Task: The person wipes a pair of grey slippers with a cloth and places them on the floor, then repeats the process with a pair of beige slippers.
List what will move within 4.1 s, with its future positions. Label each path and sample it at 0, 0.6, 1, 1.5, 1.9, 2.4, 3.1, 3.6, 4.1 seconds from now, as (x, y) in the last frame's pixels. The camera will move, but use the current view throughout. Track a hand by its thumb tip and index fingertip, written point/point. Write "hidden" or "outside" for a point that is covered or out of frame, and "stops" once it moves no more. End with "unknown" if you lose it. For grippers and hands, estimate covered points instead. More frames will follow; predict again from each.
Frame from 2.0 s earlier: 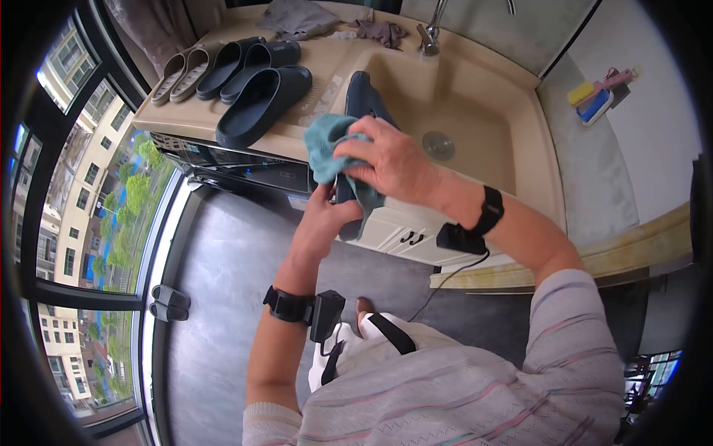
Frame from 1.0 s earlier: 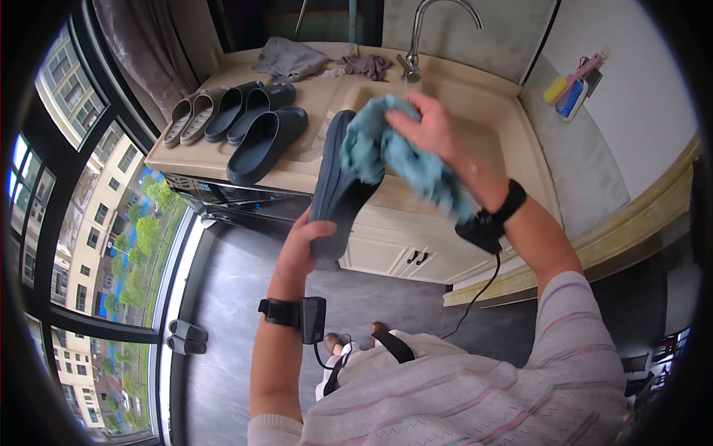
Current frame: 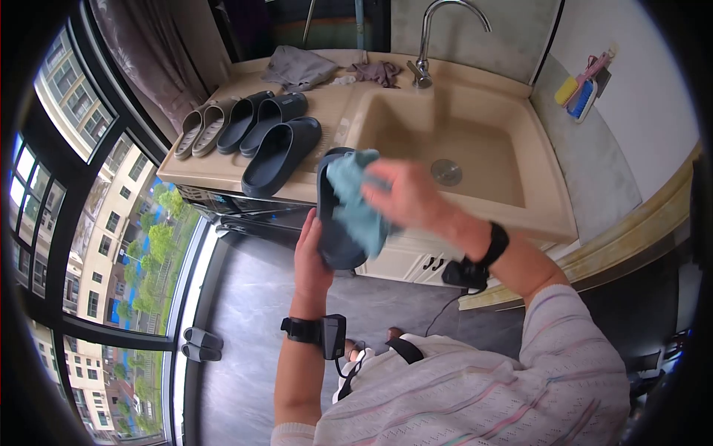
teal cloth: (356, 198) (360, 206) (355, 219) (363, 191) (362, 171) (370, 179) (404, 164) (390, 158) (252, 244)
plain blue-grey slipper: (334, 212) (342, 209) (344, 190) (337, 213) (350, 239) (343, 228) (324, 174) (325, 171) (242, 237)
plain blue-grey slipper: (281, 155) (281, 155) (281, 155) (281, 155) (281, 155) (281, 155) (277, 146) (286, 145) (192, 237)
left hand: (319, 224)/(321, 207) (341, 220)/(331, 202) (331, 225)/(327, 209) (329, 247)/(332, 219) (321, 282)/(325, 239) (323, 238)/(306, 203) (305, 156)/(291, 146) (297, 156)/(293, 146) (214, 251)/(205, 245)
right hand: (367, 189)/(367, 178) (339, 192)/(339, 190) (370, 256)/(366, 250) (375, 206)/(372, 193) (360, 163)/(363, 146) (367, 160)/(371, 151) (415, 137)/(408, 138) (394, 136)/(394, 131) (261, 236)/(250, 222)

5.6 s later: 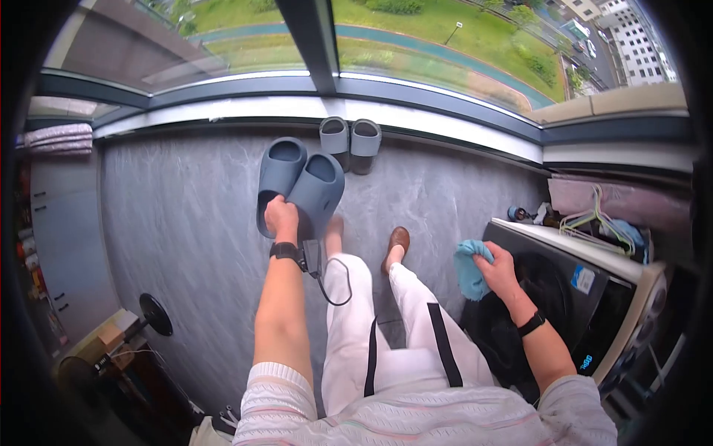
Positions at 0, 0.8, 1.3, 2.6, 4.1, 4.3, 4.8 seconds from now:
teal cloth: (471, 269) (416, 243) (417, 237) (572, 312) (557, 443) (564, 442) (596, 421)
plain blue-grey slipper: (316, 195) (299, 141) stops
plain blue-grey slipper: (278, 181) (271, 136) stops
ribbed dark grey slipper with logo: (624, 362) (624, 362) (624, 362) (624, 362) (624, 362) (625, 363) (610, 406)
left hand: (286, 205)/(286, 200) (284, 154)/(285, 152) (295, 156)/(280, 154) (569, 257)/(574, 249) (610, 387)/(623, 379) (608, 378)/(625, 364) (589, 433)/(611, 421)
right hand: (476, 257)/(475, 248) (420, 236)/(421, 233) (421, 230)/(421, 227) (585, 354)/(581, 341) outside/(568, 439) (568, 444)/(575, 436) (597, 421)/(602, 417)

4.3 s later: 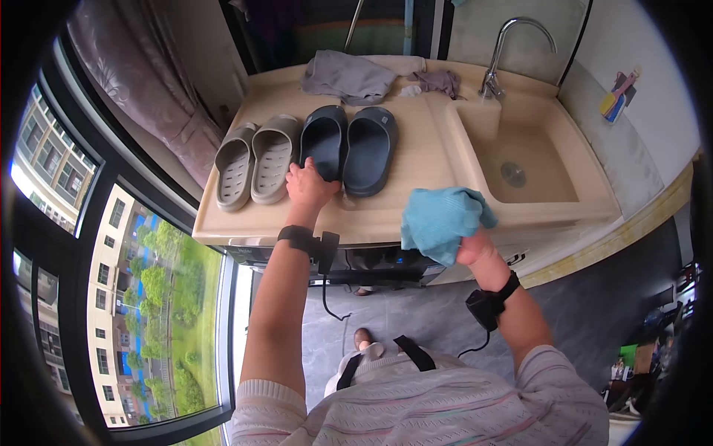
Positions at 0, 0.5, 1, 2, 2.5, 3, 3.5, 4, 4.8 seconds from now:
teal cloth: (443, 223) (375, 192) (399, 266) (367, 285) (422, 224) (421, 212) (391, 209) (389, 242) (381, 243)
ribbed dark grey slipper with logo: (323, 142) (359, 154) (347, 243) (348, 251) (391, 294) (397, 271) (396, 280) (348, 258) (344, 275)
left hand: (333, 185)/(310, 160) (368, 236)/(331, 191) (301, 239)/(336, 219) (305, 255)/(341, 231) (398, 289)/(394, 261) (406, 310)/(400, 268) (392, 316)/(398, 273) (334, 272)/(348, 251) (338, 279)/(335, 259)
right hand: (453, 201)/(432, 200) (374, 189)/(365, 179) (391, 244)/(383, 248) (380, 291)/(374, 286) (377, 264)/(358, 249) (390, 167)/(385, 164) (392, 199)/(383, 191) (362, 269)/(352, 253) (357, 274)/(348, 260)

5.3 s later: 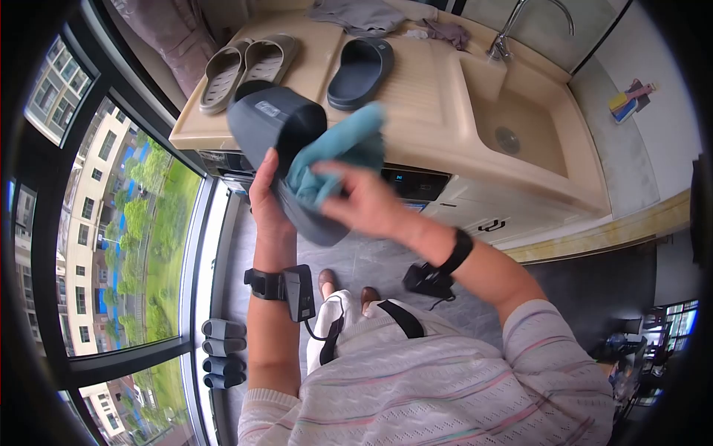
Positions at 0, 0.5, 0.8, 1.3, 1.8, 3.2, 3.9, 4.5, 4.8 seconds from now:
teal cloth: (334, 154) (343, 206) (340, 185) (372, 90) (441, 109) (346, 144) (227, 301) (224, 311) (209, 330)
ribbed dark grey slipper with logo: (287, 158) (279, 171) (293, 162) (327, 184) (382, 178) (422, 122) stops
ribbed dark grey slipper with logo: (360, 72) (360, 72) (360, 72) (360, 72) (360, 72) (299, 137) (206, 325) (209, 321) (201, 326)
left hand: (266, 156)/(289, 140) (249, 172)/(280, 147) (290, 173)/(287, 157) (320, 218)/(315, 181) (366, 198)/(355, 163) (321, 243)/(270, 189) (172, 321)/(188, 295) (181, 311)/(198, 291) (173, 321)/(192, 297)
right hand: (328, 195)/(316, 168) (338, 216)/(328, 201) (332, 197)/(332, 191) (370, 120)/(359, 103) (450, 91)/(445, 94) (341, 133)/(329, 135) (219, 301)/(221, 292) (233, 334)/(208, 319) (213, 330)/(196, 319)

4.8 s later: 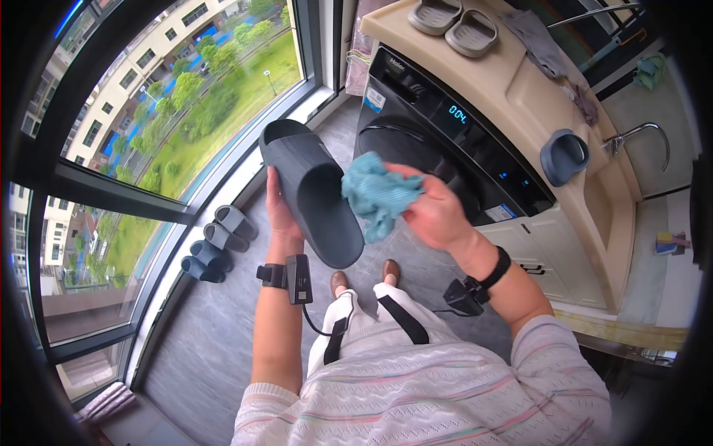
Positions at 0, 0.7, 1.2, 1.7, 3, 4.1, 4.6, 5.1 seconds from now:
teal cloth: (377, 194) (383, 179) (385, 182) (361, 162) (384, 182) hidden hidden (483, 232)
ribbed dark grey slipper with logo: (312, 192) (354, 205) (346, 205) (384, 225) (350, 196) (381, 188) (376, 191) (508, 153)
left hand: (270, 168)/(311, 158) (318, 173)/(355, 168) (319, 172)/(348, 171) (382, 230)/(390, 208) (302, 166)/(339, 160) (370, 197)/(350, 159) (365, 200)/(351, 160) (467, 172)/(467, 123)
right hand: (388, 196)/(364, 173) (330, 187)/(323, 174) (401, 180)/(385, 160) (368, 172)/(358, 162) (375, 199)/(373, 191) (378, 199)/(376, 182) (358, 192)/(357, 170) (490, 244)/(481, 220)

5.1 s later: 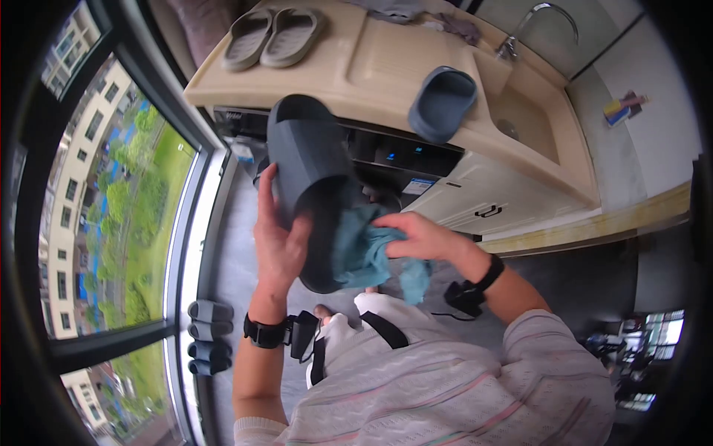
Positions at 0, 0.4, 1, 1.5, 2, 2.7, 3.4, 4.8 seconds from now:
teal cloth: (373, 248) (511, 211) (493, 172) (405, 190) (145, 252) (137, 307) (179, 370) (207, 362)
ribbed dark grey slipper with logo: (442, 104) (442, 104) (439, 93) (281, 84) (158, 310) (150, 355) (192, 416) (210, 396)
ribbed dark grey slipper with logo: (312, 190) (507, 147) (486, 121) (361, 114) (203, 321) (169, 354) (191, 402) (210, 383)
left hand: (307, 214)/(278, 167) (506, 135)/(487, 96) (476, 103)/(465, 99) (318, 123)/(307, 110) (179, 329)/(173, 324) (165, 363)/(162, 361) (198, 415)/(197, 415) (222, 392)/(223, 397)
right hand: (384, 257)/(367, 234) (516, 184)/(506, 183) (495, 147)/(488, 154) (406, 171)/(399, 168) (168, 259)/(151, 249) (137, 310)/(138, 301) (177, 371)/(177, 366) (204, 363)/(203, 359)

